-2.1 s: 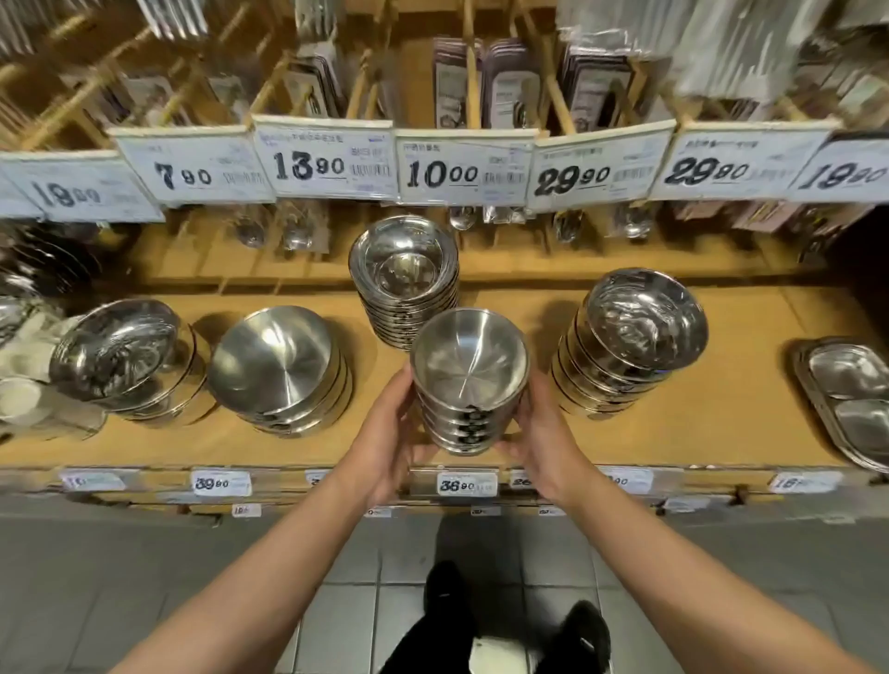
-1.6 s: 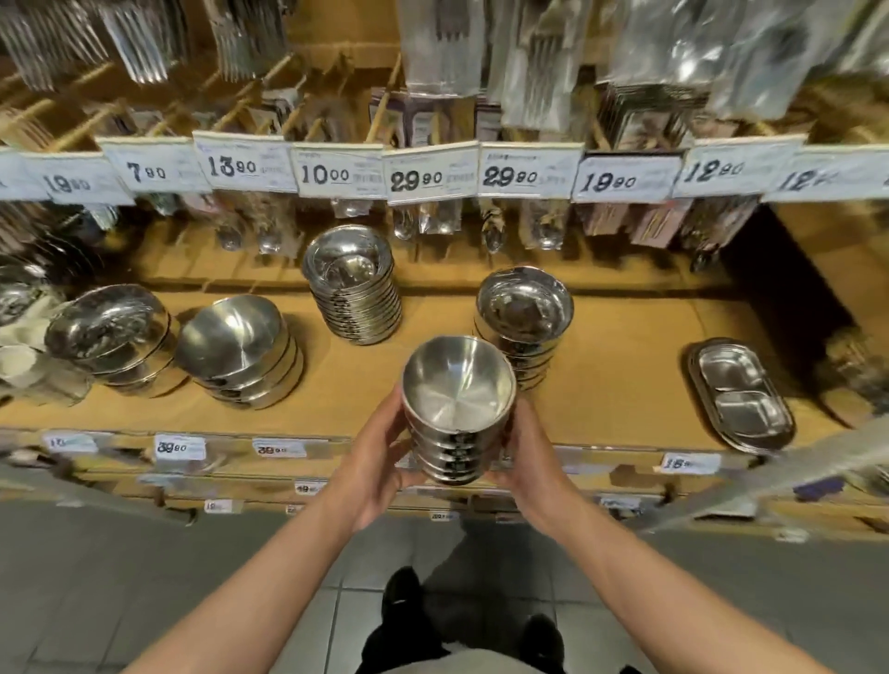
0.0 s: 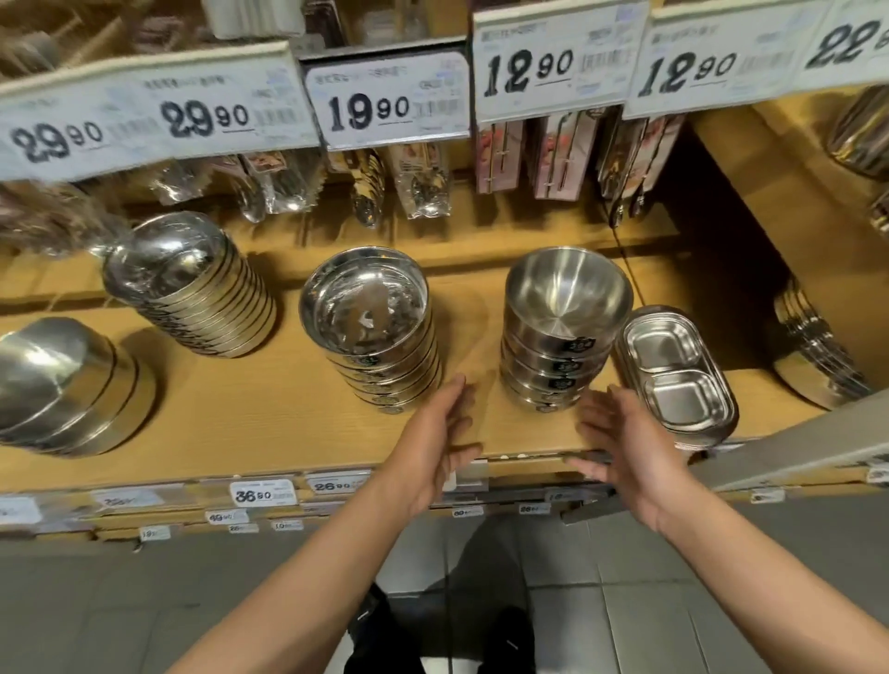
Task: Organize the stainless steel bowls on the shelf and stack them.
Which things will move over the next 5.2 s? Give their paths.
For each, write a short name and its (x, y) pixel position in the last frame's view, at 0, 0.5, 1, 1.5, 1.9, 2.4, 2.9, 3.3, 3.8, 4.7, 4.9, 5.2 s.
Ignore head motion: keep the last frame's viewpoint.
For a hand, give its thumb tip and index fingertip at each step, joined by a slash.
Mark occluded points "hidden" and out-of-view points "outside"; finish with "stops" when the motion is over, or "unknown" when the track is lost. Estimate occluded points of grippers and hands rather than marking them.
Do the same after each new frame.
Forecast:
stack of small brushed steel bowls with stickers: (561, 327) (561, 327) (561, 327) (561, 327) (561, 327) (561, 327) (561, 327) (561, 327) (561, 327) (516, 327) (458, 330) (440, 334)
tall stack of polished steel bowls: (372, 327) (372, 327) (379, 314) (308, 324) (194, 344) (170, 353) (176, 359) stops
left hand: (460, 378)/(476, 382) (314, 384)/(337, 395) (325, 317)/(360, 327) (263, 321)/(304, 330) (155, 344)/(205, 355) (136, 355)/(183, 361) (137, 372)/(186, 382) (168, 423)/(192, 441) (397, 399)/(417, 416) (457, 300)/(490, 321) (392, 308)/(428, 324) (364, 317)/(404, 333)
right hand: (609, 386)/(576, 392) (441, 366)/(431, 376) (436, 305)/(425, 311) (369, 312)/(349, 319) (268, 329)/(246, 340) (242, 338)/(218, 346) (275, 343)/(271, 355) (364, 372)/(346, 392) (578, 412)/(548, 438) (567, 303)/(544, 307) (499, 305)/(474, 317) (474, 311)/(450, 320)

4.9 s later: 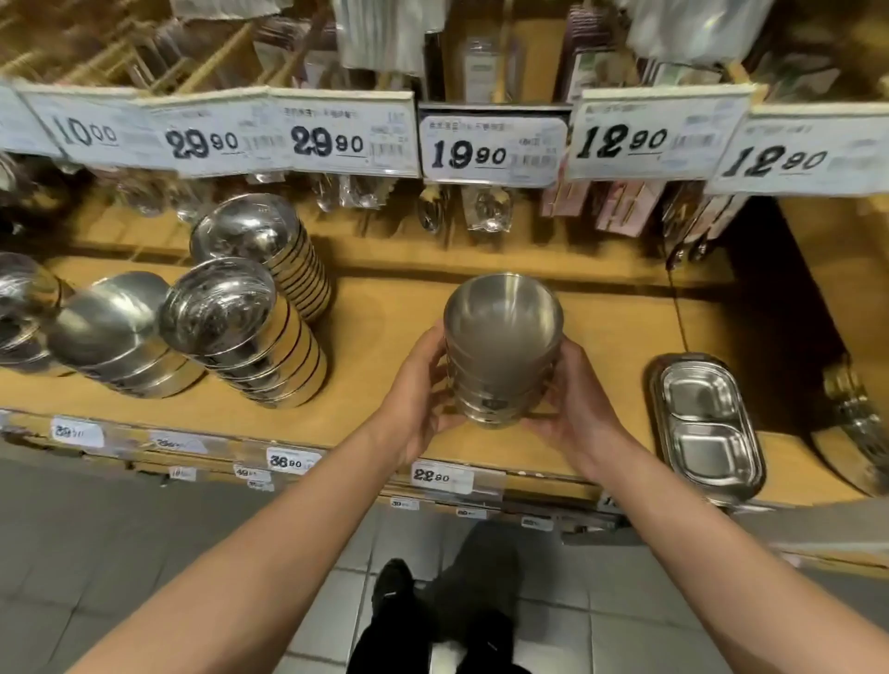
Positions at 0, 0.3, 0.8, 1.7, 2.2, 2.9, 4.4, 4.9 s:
stack of small brushed steel bowls with stickers: (500, 346) (480, 346) (595, 357) (587, 364) stops
left hand: (444, 318)/(474, 337) (417, 323)/(449, 341) (538, 330)/(568, 347) (334, 419)/(356, 432) (165, 383)/(183, 380) (183, 240)/(196, 246) (289, 232)/(315, 250) (163, 304)/(157, 314)
right hand: (545, 332)/(518, 338) (520, 333)/(495, 337) (650, 347)/(608, 353) (453, 399)/(432, 410) (381, 360)/(373, 364) (349, 291)/(337, 310) (425, 299)/(424, 307) (424, 363)/(415, 375)

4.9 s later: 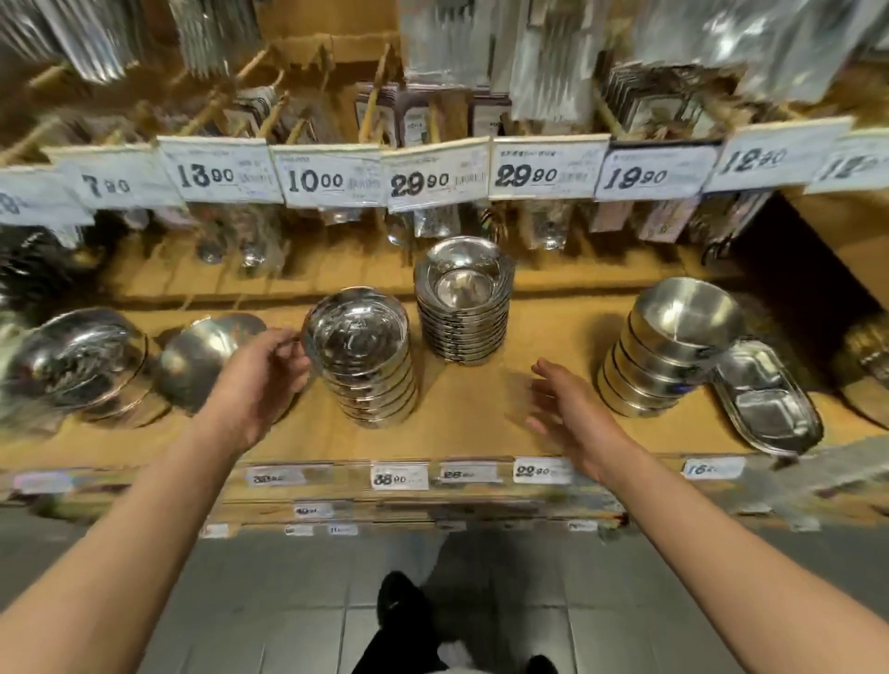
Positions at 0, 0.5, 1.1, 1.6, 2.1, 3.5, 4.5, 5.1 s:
stack of small brushed steel bowls with stickers: (670, 345) (670, 345) (670, 345) (670, 345) (670, 345) (672, 340) (512, 349) (513, 347)
stack of many shallow steel bowls: (464, 297) (464, 297) (461, 294) (475, 297) (555, 295) (579, 288) stops
left hand: (292, 334)/(296, 342) (449, 412)/(459, 406) (471, 339)/(425, 312) (474, 353)/(440, 318) (541, 348)/(514, 310) (621, 342)/(637, 343) (463, 352)/(473, 354) (477, 409)/(490, 414)
right hand: (535, 361)/(521, 375) (568, 377)/(553, 381) (504, 337)/(510, 318) (494, 352)/(513, 300) (550, 345)/(598, 310) (725, 335)/(684, 338) (548, 340)/(529, 342) (597, 358)/(577, 361)

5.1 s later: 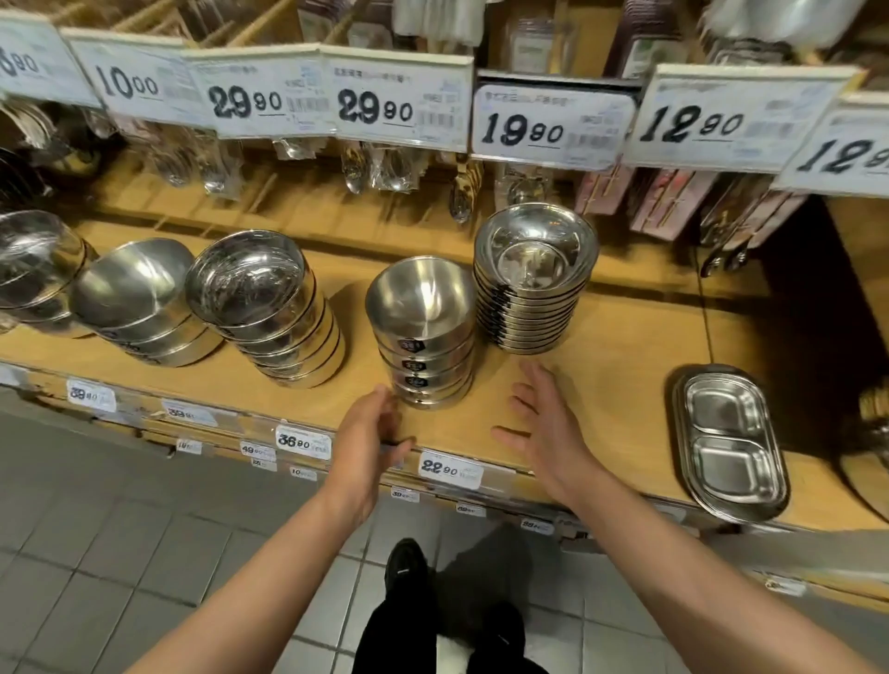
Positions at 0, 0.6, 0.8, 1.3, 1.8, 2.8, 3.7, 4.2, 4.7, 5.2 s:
stack of many shallow steel bowls: (532, 275) (532, 275) (532, 275) (531, 278) (584, 311) (603, 334) (607, 346) (601, 346) (600, 341) (610, 349)
left hand: (383, 390)/(401, 398) (536, 373)/(529, 318) (531, 371)/(496, 309) (526, 347)/(500, 284) (559, 375)/(544, 330) (546, 301)/(557, 318) (554, 308)/(572, 336) (553, 304)/(567, 331) (546, 313)/(560, 327) (369, 382)/(383, 386)
right hand: (530, 361)/(519, 359) (561, 367)/(581, 326) (549, 355)/(582, 299) (546, 343)/(575, 280) (599, 367)/(625, 314) (669, 338)/(652, 333) (689, 335)/(660, 339) (685, 338)/(652, 338) (681, 342)/(661, 341) (513, 364)/(504, 364)

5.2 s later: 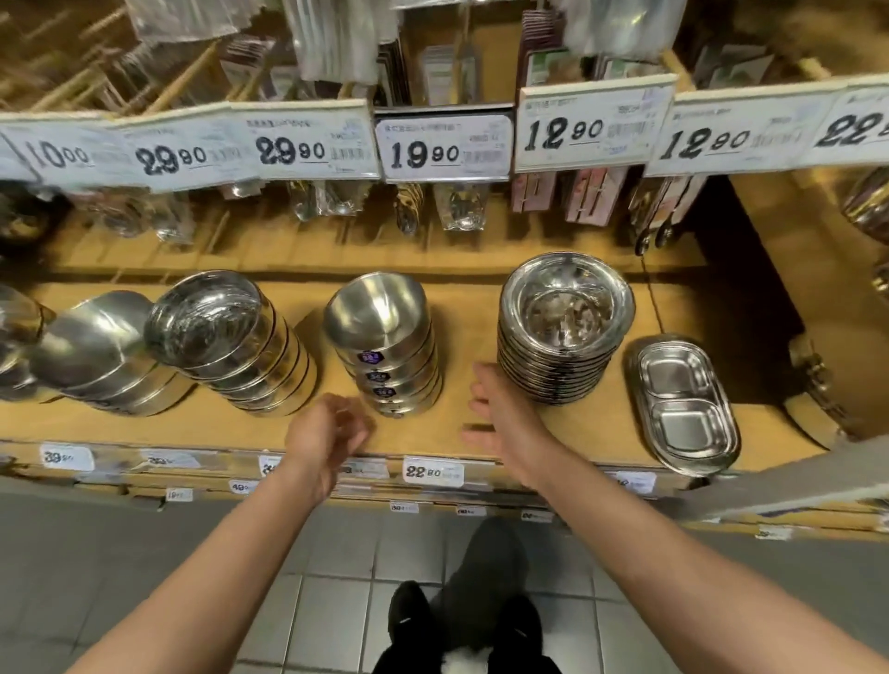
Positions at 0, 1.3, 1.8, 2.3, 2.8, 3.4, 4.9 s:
tall stack of polished steel bowls: (231, 342) (231, 342) (256, 341) (270, 309) stops
stack of wide brushed steel bowls: (107, 353) (107, 353) (107, 353) (107, 353) (107, 353) (113, 336) (114, 306)
short stack of wide polished steel bowls: (17, 342) (17, 342) (17, 342) (17, 342) (17, 342) (17, 342) (33, 304)
left hand: (344, 401)/(359, 402) (331, 386)/(356, 390) (206, 358)/(229, 363) (222, 324)/(245, 329) (176, 398)/(201, 401) (49, 344)/(65, 333) outside
right hand: (476, 363)/(470, 363) (423, 377)/(410, 385) (284, 349)/(297, 341) (293, 323)/(264, 318) (277, 385)/(274, 380) (133, 336)/(164, 322) (42, 310)/(46, 297)

